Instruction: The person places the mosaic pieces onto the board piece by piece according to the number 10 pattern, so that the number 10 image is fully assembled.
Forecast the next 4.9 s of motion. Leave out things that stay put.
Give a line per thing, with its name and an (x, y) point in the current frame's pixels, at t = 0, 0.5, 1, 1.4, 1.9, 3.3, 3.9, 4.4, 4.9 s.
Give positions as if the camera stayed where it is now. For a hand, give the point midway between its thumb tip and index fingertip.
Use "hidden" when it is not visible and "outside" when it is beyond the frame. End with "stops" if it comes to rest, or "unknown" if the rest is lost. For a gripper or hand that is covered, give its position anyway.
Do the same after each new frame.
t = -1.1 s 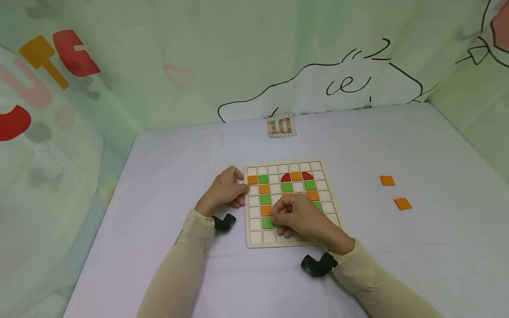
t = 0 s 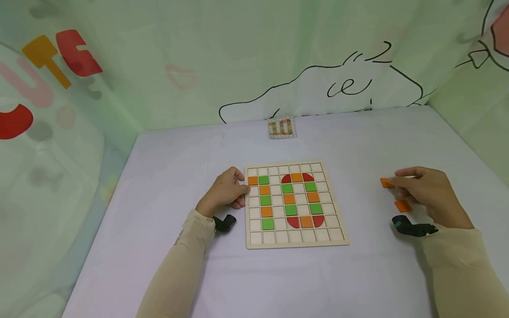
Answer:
orange square mosaic tile: (387, 183) (384, 182) (383, 182) (373, 182) (356, 183) (301, 210) (284, 219) (282, 221) (280, 222)
right hand: (400, 178) (394, 183) (393, 183) (386, 179) (368, 179) (315, 206) (298, 215) stops

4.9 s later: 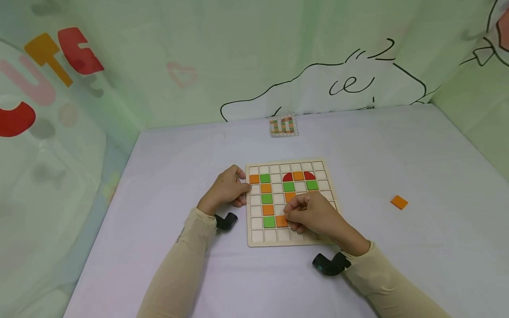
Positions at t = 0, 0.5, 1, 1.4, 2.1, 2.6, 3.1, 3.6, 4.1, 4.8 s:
orange square mosaic tile: (399, 202) (399, 202) (399, 202) (399, 201) (387, 201) (379, 203) (343, 205) (307, 212) (279, 214) (260, 218)
right hand: (296, 215) (347, 197) unknown

